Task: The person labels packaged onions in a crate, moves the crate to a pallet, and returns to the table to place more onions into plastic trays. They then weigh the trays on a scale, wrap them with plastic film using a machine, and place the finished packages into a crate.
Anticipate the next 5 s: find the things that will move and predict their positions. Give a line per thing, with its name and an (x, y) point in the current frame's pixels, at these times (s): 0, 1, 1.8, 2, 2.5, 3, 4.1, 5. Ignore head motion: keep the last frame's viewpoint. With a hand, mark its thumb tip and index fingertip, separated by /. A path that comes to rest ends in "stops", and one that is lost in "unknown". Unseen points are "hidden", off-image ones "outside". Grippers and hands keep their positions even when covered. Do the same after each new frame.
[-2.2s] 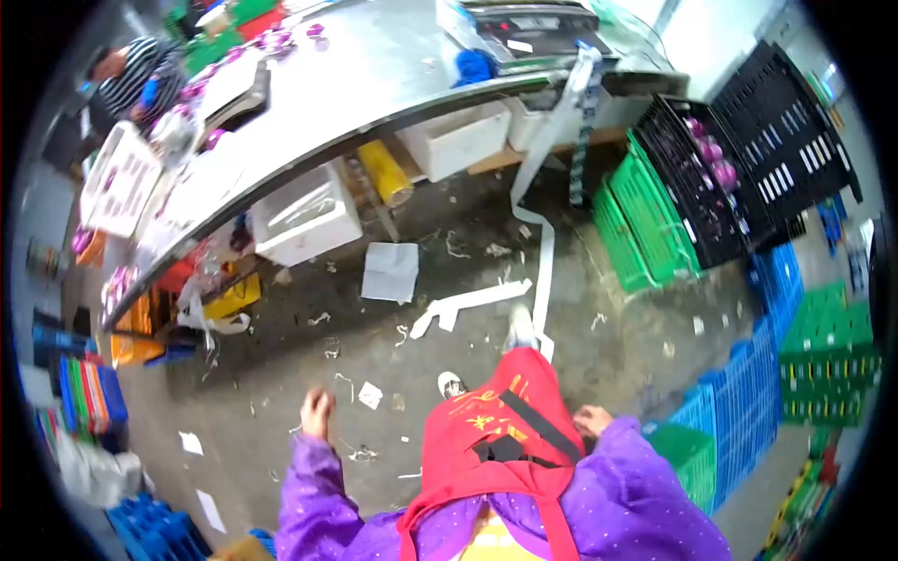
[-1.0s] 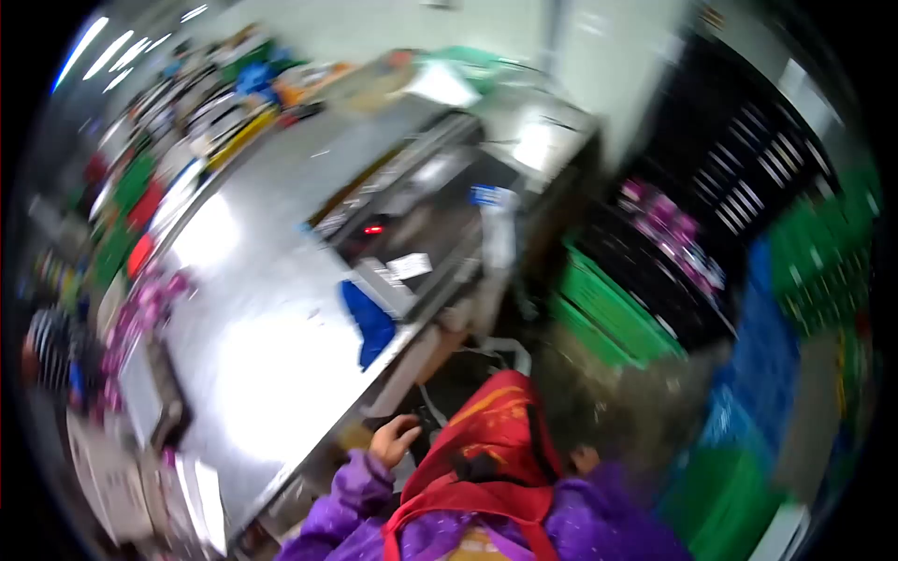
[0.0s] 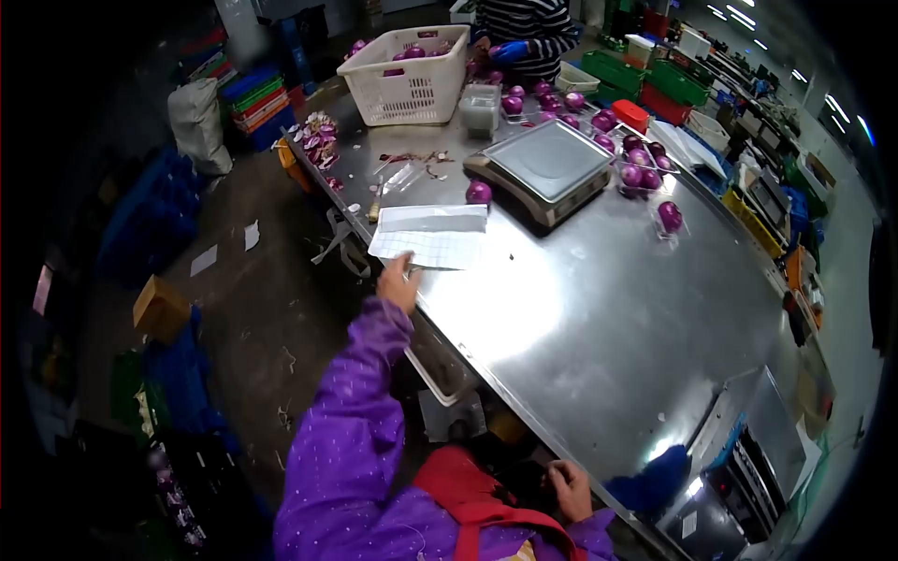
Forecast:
white printed paper sheet: (429, 236) (591, 276) (521, 298) stops
clear tray of two large bright onions: (640, 178) (640, 178) (640, 178) (640, 178) (640, 183) (652, 203) (644, 323) (644, 323)
clear tray of two purple onions: hidden (607, 145) (607, 145) (607, 145) (604, 149) (613, 159) (652, 271) (652, 271)
clear tray of one dark and one pale onion: (634, 150) (634, 150) (634, 150) (634, 150) (634, 150) (659, 172) hidden hidden
clear tray of light and deep purple onions: hidden (559, 122) (559, 122) (559, 122) (559, 122) (559, 122) (559, 122) (582, 134)
clear tray with a single onion: (669, 217) (669, 217) (669, 217) (669, 217) (669, 217) (675, 245) hidden hidden
left hand: (418, 274)/(411, 255) (579, 232)/(580, 224) (597, 146)/(599, 138) (615, 156)/(613, 151) (620, 172)/(624, 162) (630, 185)/(636, 180) (548, 248)/(553, 245) (531, 271)/(543, 267)
right hand: (553, 473)/(549, 472) (611, 378)/(606, 380) (664, 169)/(662, 164) (654, 172)/(652, 169) (654, 182)/(652, 172) (671, 202)/(670, 197) (636, 172)/(635, 164) (605, 143)/(609, 136)

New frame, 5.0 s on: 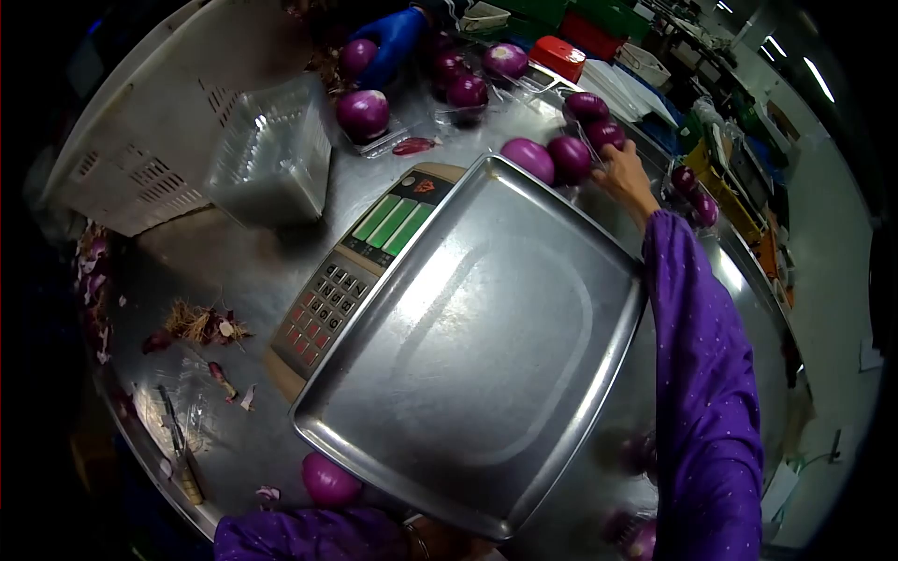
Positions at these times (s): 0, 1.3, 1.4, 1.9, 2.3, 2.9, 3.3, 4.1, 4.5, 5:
clear tray of two large dark onions: (457, 80) (457, 80) (457, 80) (457, 80) (461, 82) (602, 187) (686, 372) (653, 395) (638, 411) (667, 420)
clear tray of small dark and pale onions: (695, 195) (695, 195) (699, 197) (724, 325) (724, 327) stops
clear tray of two small purple onions: (595, 122) hidden hidden hidden hidden hidden (753, 395) stops
clear tray of light and deep purple onions: (547, 160) hidden hidden (719, 399) stops
left hand: (477, 547)/(496, 535) (498, 548)/(516, 539) (483, 546)/(501, 534) (486, 552)/(494, 542) (486, 553)/(497, 541) (490, 554)/(502, 541) (489, 560)/(500, 547) outside/(645, 540) (654, 416)/(625, 376) (674, 422)/(668, 402)
right hand: (595, 174)/(602, 154) (721, 248)/(724, 235) (706, 234)/(706, 226) (738, 345)/(739, 339) (488, 120)/(469, 94) (634, 253)/(634, 233) (661, 441)/(669, 428) (675, 404)/(672, 402) (660, 441)/(661, 439) (700, 469)/(705, 441)

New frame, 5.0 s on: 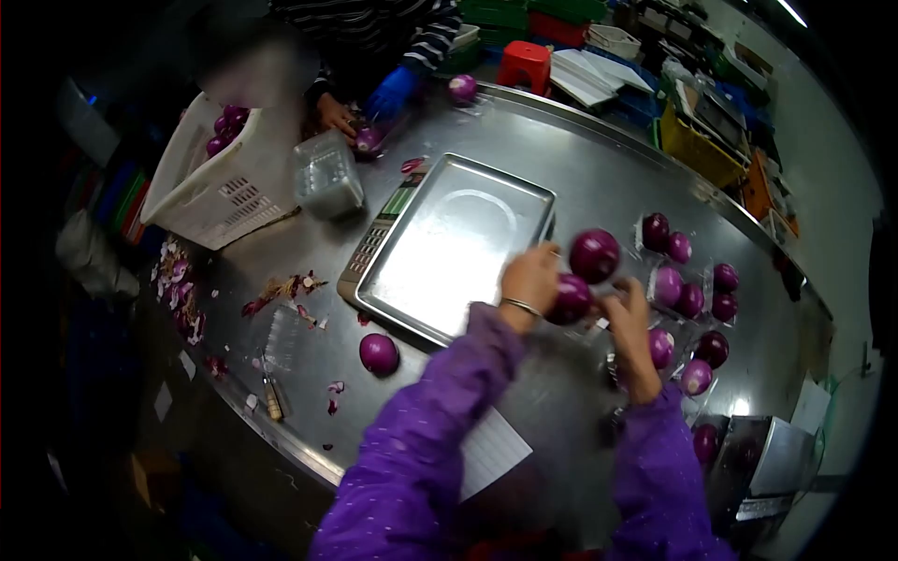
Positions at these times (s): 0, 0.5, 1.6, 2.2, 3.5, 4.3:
digital scale with steel pan: (452, 252) (463, 257) (471, 256) stops
clear tray of two large dark onions: (579, 276) (470, 268) (468, 266) (503, 318) (436, 273) (569, 448)
left hand: (554, 256)/(554, 250) (400, 234)/(401, 223) (443, 245)/(440, 237) (466, 283)/(471, 277) (421, 261)/(419, 254) (549, 420)/(551, 405)
right hand: (606, 299)/(609, 283) (554, 314)/(554, 309) (507, 281)/(499, 296) (543, 349)/(535, 349) (531, 319)/(516, 321) (594, 474)/(592, 480)

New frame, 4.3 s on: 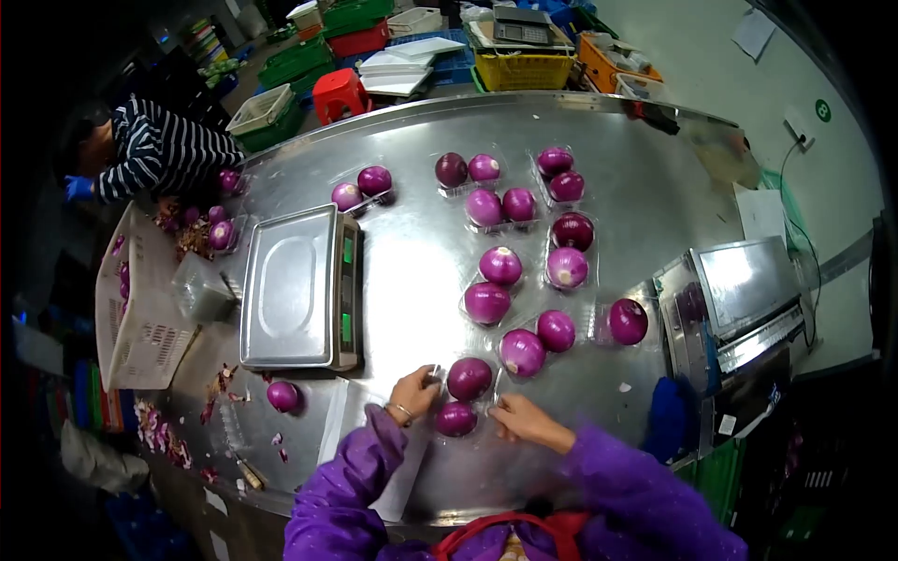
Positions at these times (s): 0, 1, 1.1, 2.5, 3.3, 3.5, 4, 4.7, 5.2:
clear tray of two large dark onions: (463, 398) (461, 395) (461, 395) (461, 395) (461, 395) (479, 445) (659, 366) (749, 291) (753, 289)
clear tray of small dark and pale onions: (467, 168) (467, 168) (467, 168) (591, 181) (616, 192) (623, 196) (638, 204) stops
clear tray of two small purple onions: (561, 174) (563, 177) (565, 181) (620, 258) stops
clear tray of light and deep purple onions: (500, 205) (500, 205) (513, 212) (559, 249) stops
clear tray of pale and purple onions: (361, 188) (381, 192) (395, 196) (454, 324) (443, 337) stops
left hand: (436, 383)/(434, 369) (404, 222)/(402, 210) (414, 226)/(414, 216) (469, 369)/(481, 360) (454, 450)/(454, 439) (451, 460)/(454, 454) (665, 380)/(662, 372) (761, 267)/(751, 261) (735, 343)/(743, 338)
right hand: (492, 412)/(498, 418) (557, 210)/(550, 207) (562, 216)/(555, 213) (614, 204)/(610, 203) (577, 444)/(580, 442) (509, 466)/(512, 457) (690, 402)/(687, 395) (797, 324)/(791, 323) (798, 314)/(792, 314)

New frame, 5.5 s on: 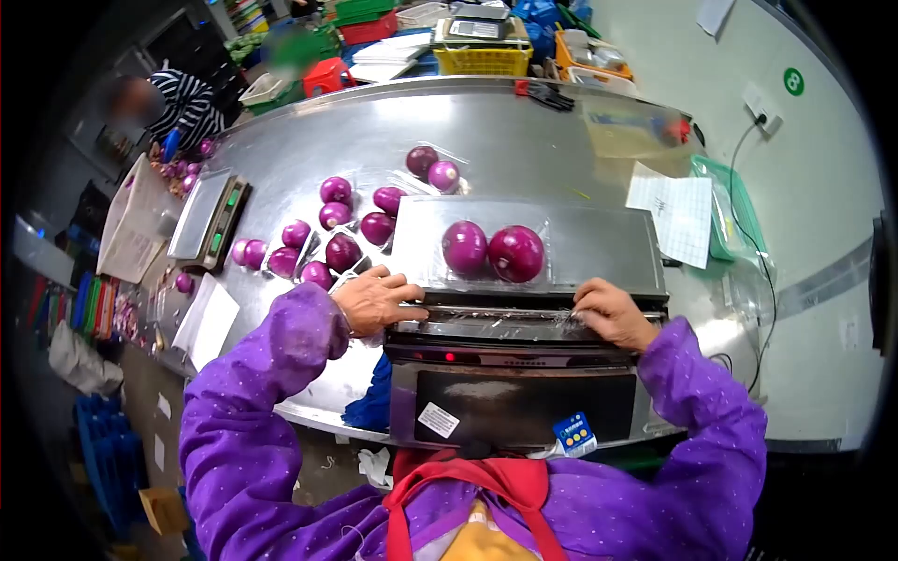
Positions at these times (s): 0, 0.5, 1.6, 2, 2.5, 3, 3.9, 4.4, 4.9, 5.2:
clear tray of two large dark onions: (492, 251) (492, 251) (494, 275) (478, 417) (445, 427) (434, 443) (428, 505) outside outside hidden
sheet of clear plastic film: (498, 321) (451, 261) (494, 272) (479, 413) (454, 422) (438, 438) (432, 503) outside outside hidden
left hand: (392, 317)/(426, 313) (272, 266)/(268, 258) (406, 229)/(444, 255) (396, 390)/(414, 397) (358, 366)/(363, 381) (404, 389)/(402, 397) (370, 461)/(421, 469) (667, 554)/(658, 549) (636, 550)/(626, 544) (602, 539)/(604, 533)
right hand: (584, 315)/(583, 312) (696, 246)/(684, 254) (598, 257)/(557, 278) (569, 402)/(541, 410) (534, 439)/(519, 448) (487, 447)/(474, 450) (464, 529)/(473, 490) outside outside outside

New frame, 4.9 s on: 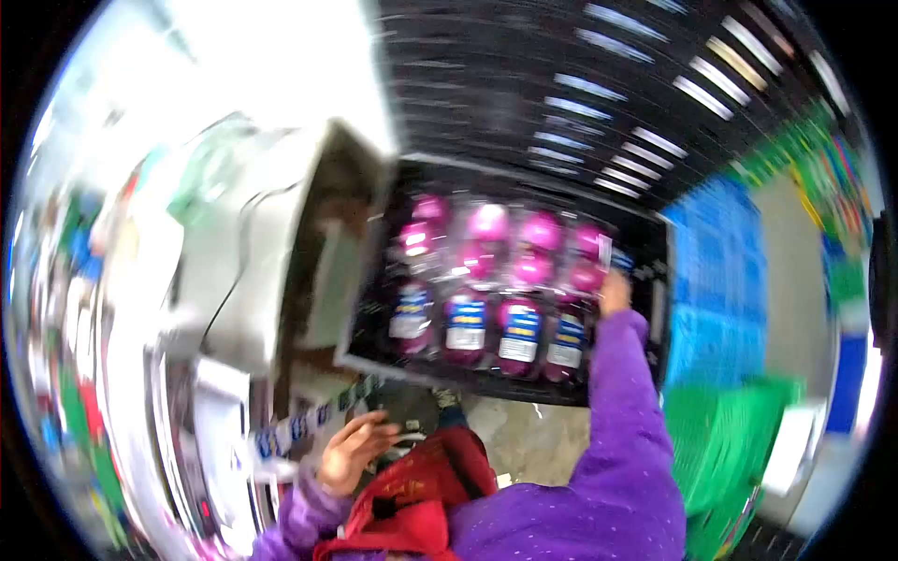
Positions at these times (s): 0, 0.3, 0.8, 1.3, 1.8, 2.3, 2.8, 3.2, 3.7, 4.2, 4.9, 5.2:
clear tray of two large bright onions: outside outside outside outside outside (133, 460) (129, 462) (129, 462) (129, 462) (138, 507) (210, 523) (235, 548)
sheet of clear plastic film: hidden hidden hidden hidden (166, 473) (166, 473) (157, 479) (100, 472) (141, 447) (152, 495) (221, 512) (241, 537)
left hand: (364, 426)/(380, 416) (298, 485)/(307, 471) (238, 560)/(239, 557) outside outside (155, 498)/(156, 496) (173, 516)/(171, 511) (113, 508)/(103, 501) (137, 476)/(138, 465) (152, 520)/(163, 511) (222, 541)/(230, 545) outside
right hand: (605, 276)/(608, 272) (575, 233)/(585, 220) (196, 560)/(201, 560) outside/(248, 560) (169, 545)/(166, 542) (120, 416)/(118, 414) (133, 435)/(137, 435) (69, 401)/(62, 404) (125, 411)/(133, 408) (119, 449)/(143, 465) (204, 468)/(214, 478) (230, 493)/(240, 496)

